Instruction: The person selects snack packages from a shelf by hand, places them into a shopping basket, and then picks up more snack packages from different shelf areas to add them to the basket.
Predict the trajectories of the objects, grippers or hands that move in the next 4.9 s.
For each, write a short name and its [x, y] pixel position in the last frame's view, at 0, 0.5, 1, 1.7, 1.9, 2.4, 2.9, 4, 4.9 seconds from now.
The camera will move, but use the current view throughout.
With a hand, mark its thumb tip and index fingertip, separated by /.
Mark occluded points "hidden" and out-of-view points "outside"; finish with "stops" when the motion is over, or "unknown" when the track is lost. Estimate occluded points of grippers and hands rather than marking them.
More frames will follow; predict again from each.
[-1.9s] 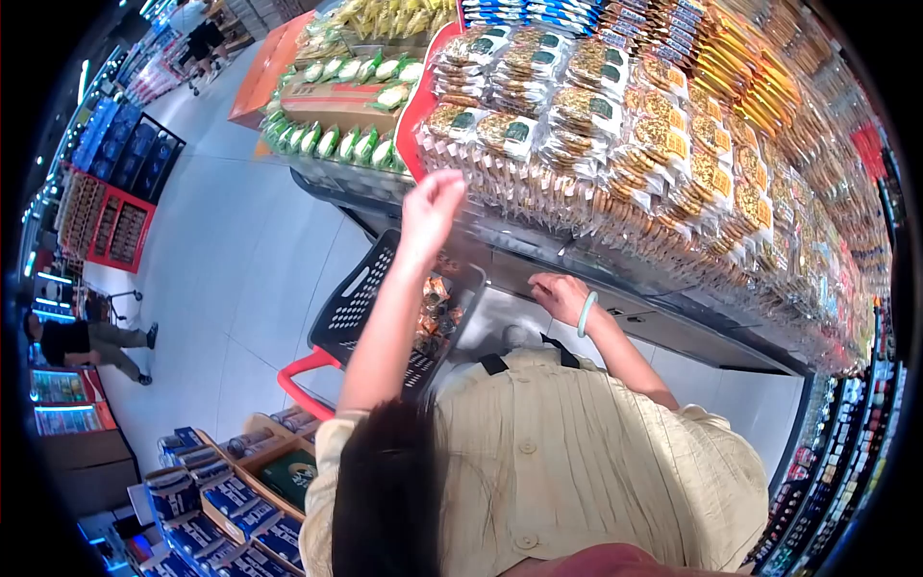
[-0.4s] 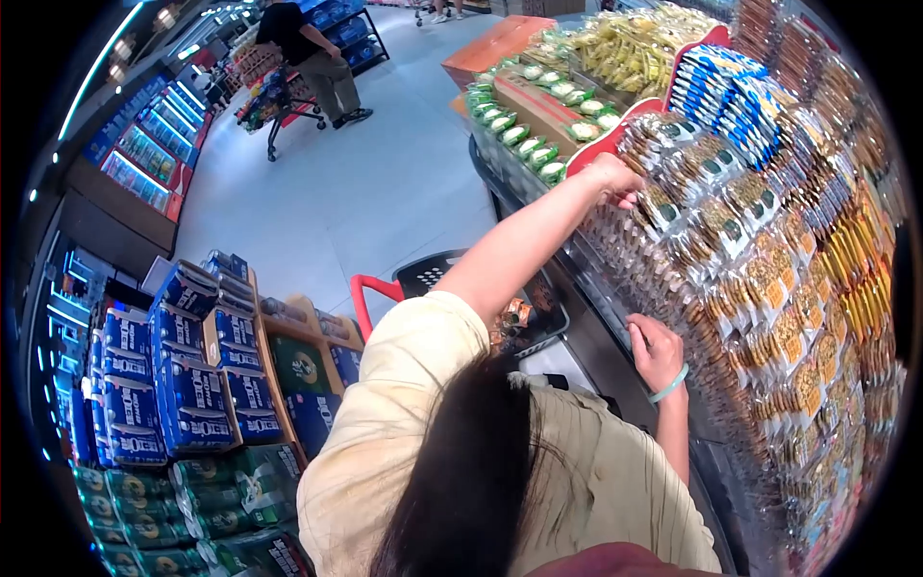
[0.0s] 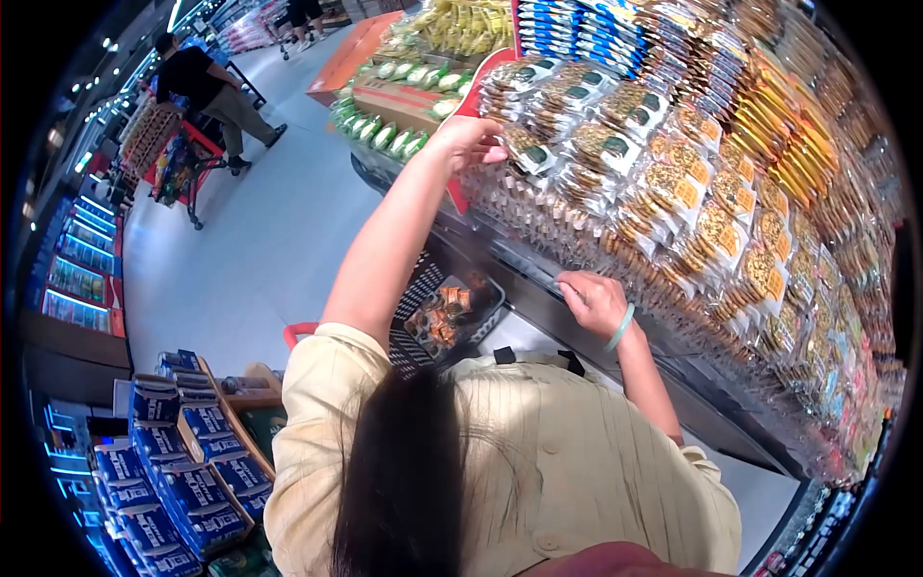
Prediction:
single green-label snack packet: [528, 149] [494, 115] [608, 123] [602, 139] hidden hidden hidden hidden hidden
left hand: [502, 127]/[501, 130] [456, 100]/[461, 104] [573, 95]/[575, 97] [573, 111]/[549, 127] [586, 110]/[556, 131] [594, 120]/[554, 127] [580, 108]/[571, 126] [563, 96]/[547, 139] [557, 104]/[557, 151]
right hand: [569, 287]/[564, 280] [575, 291]/[571, 285] [593, 267]/[592, 257] [628, 183]/[645, 133] [612, 180]/[627, 122] [614, 176]/[625, 127] [613, 174]/[630, 127] [616, 190]/[625, 129] [615, 187]/[619, 119]

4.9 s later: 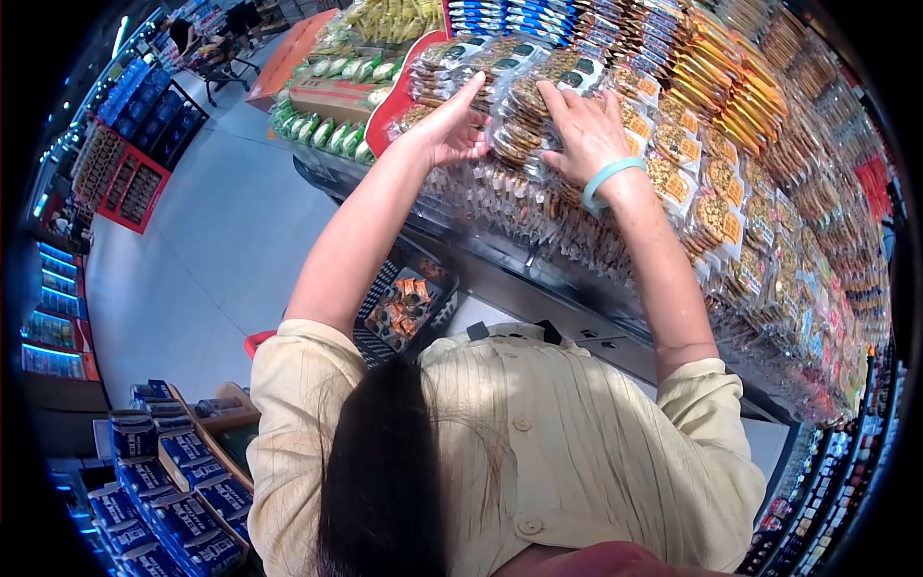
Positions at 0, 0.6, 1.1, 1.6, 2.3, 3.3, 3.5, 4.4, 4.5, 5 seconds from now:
stack of green-label snack packets: [519, 118] [516, 120] [508, 121] [433, 143] [325, 267] [383, 279] [385, 280] [399, 292] stops
left hand: [485, 74]/[491, 122] [488, 74]/[508, 116] [478, 78]/[503, 111] [407, 78]/[451, 83] [325, 256]/[347, 244] [385, 282]/[399, 282] [388, 282]/[401, 281] [419, 307]/[427, 308] [422, 309]/[431, 311] [424, 323]/[432, 327]
right hand: [551, 148]/[548, 80] [543, 150]/[540, 82] [539, 149]/[533, 78] [490, 149]/[452, 72] [367, 263]/[328, 243] [409, 280]/[388, 272] [411, 279]/[392, 273] [428, 296]/[414, 282] [430, 299]/[417, 283] [432, 310]/[429, 301]

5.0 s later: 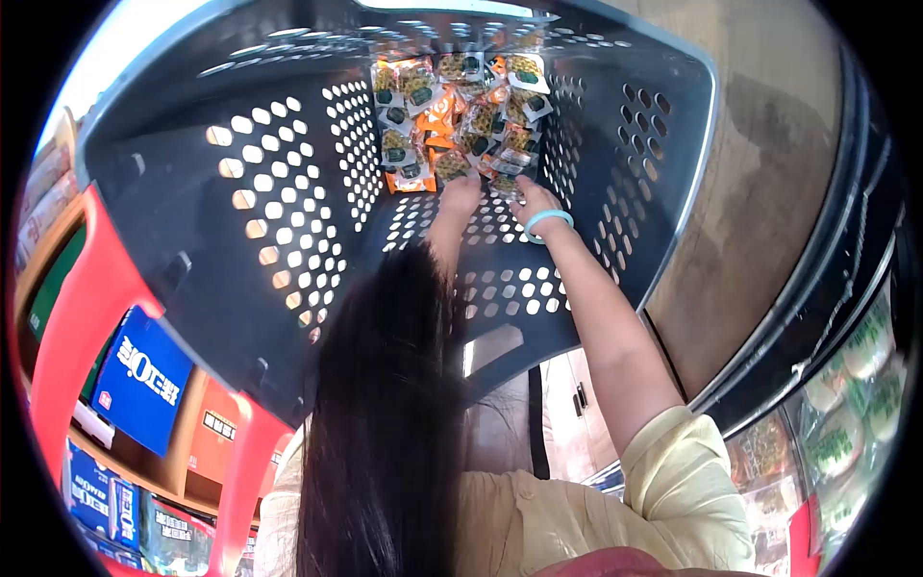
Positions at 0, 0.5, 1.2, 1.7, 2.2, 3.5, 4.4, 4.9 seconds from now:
black shopping basket with red handle: [411, 195] [411, 195] outside [479, 574] outside outside [436, 575] [457, 576]
left hand: [472, 178]/[473, 186] [479, 217]/[473, 216] outside outside outside outside [423, 566]/[409, 561] [442, 567]/[430, 560]
right hand: [514, 207]/[522, 177] [544, 260]/[552, 239] [499, 460]/[514, 426] [528, 467]/[532, 459] [478, 504]/[481, 489] [543, 451]/[546, 444] [502, 488]/[506, 477] [512, 504]/[515, 493]

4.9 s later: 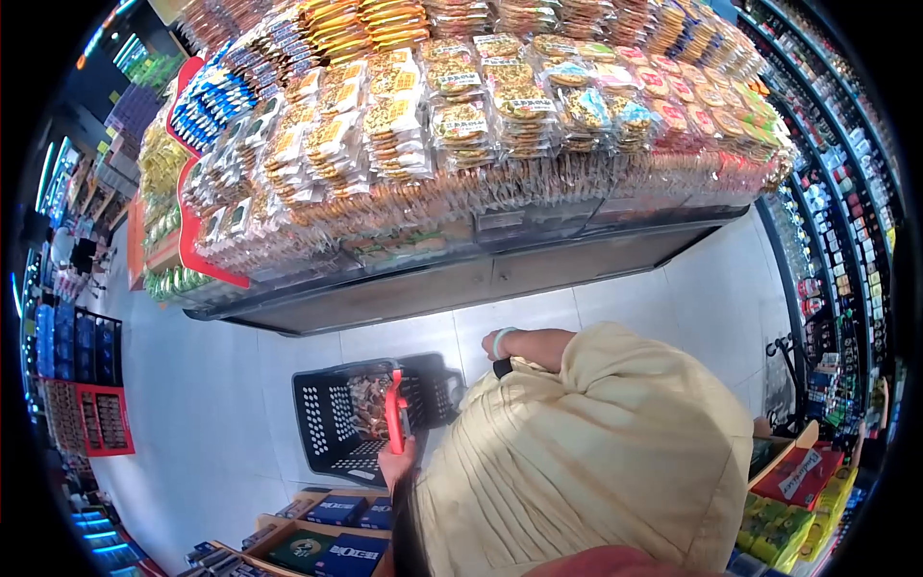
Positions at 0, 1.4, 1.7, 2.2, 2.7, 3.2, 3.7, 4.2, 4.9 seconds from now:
black shopping basket with red handle: [350, 418] [398, 453] [410, 447] [462, 400] [516, 371] [541, 386] [556, 370] [591, 340] [621, 317]
left hand: [411, 440]/[408, 447] [462, 390]/[441, 391] [481, 396]/[462, 391] [521, 379]/[509, 392] [582, 360]/[572, 374] [600, 356]/[587, 374] [599, 361]/[583, 371] [612, 340]/[600, 354] [648, 334]/[637, 351]
right hand: [492, 357]/[493, 353] [561, 343]/[560, 337] [560, 345]/[558, 340] [583, 302]/[581, 302] [600, 286]/[599, 284] [630, 317]/[625, 313] [637, 307]/[631, 306] [676, 268]/[671, 265] [658, 264]/[653, 259]

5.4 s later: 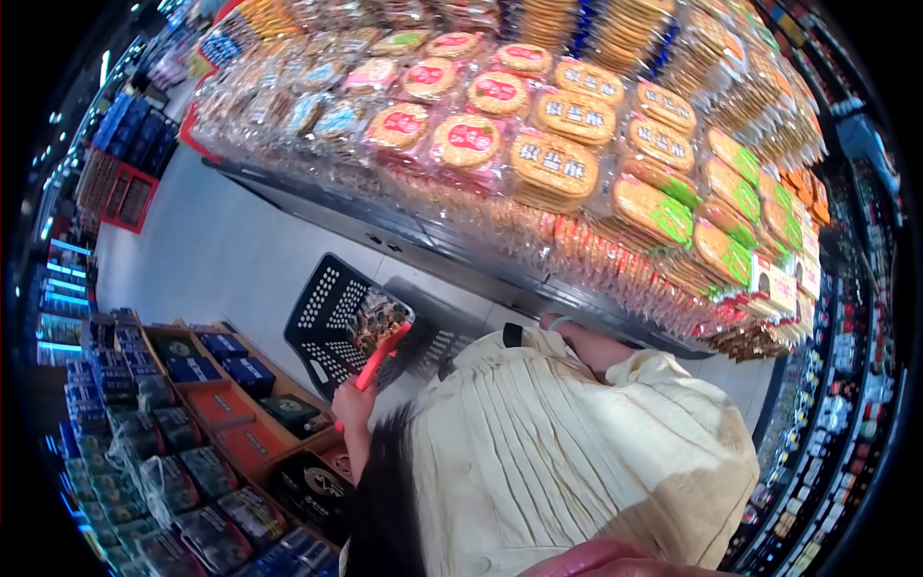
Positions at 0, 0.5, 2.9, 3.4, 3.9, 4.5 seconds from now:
black shopping basket with red handle: [348, 326] [353, 329] [361, 336] [370, 339] [382, 322] [379, 316]
left hand: [373, 379]/[363, 384] [383, 375]/[371, 376] [335, 425]/[337, 427] [320, 436]/[320, 433] [315, 414]/[314, 410] [315, 409]/[317, 408]

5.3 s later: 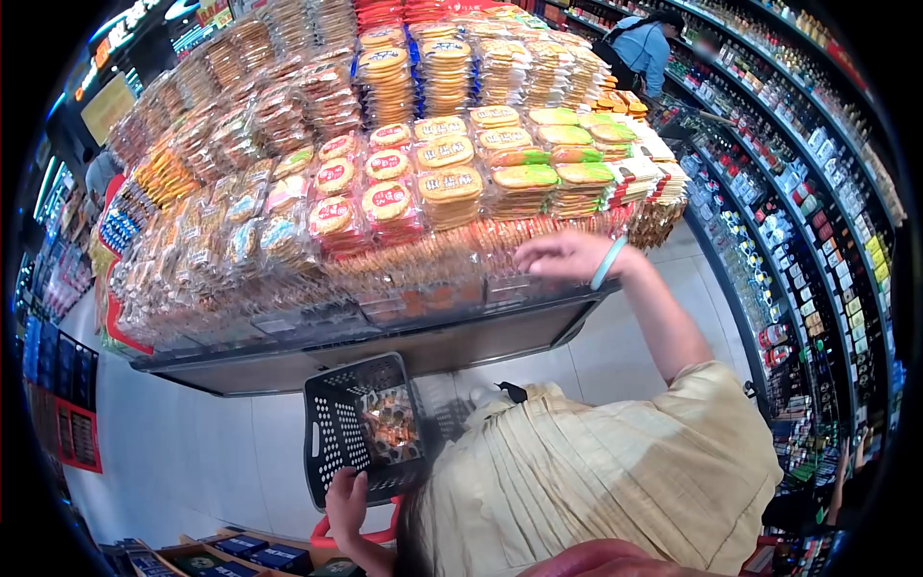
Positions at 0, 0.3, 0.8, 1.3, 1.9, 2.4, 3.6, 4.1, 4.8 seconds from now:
left hand: [361, 478]/[353, 474] [373, 467]/[365, 461] [452, 321]/[447, 306] [582, 157]/[561, 139] [615, 99]/[591, 99] [613, 92]/[583, 98] [608, 67]/[581, 87] [609, 71]/[588, 88] [596, 71]/[577, 89]
right hand: [536, 271]/[521, 260] [621, 117]/[612, 115] [627, 64]/[624, 77] [604, 52]/[597, 73] [603, 47]/[584, 68] stops

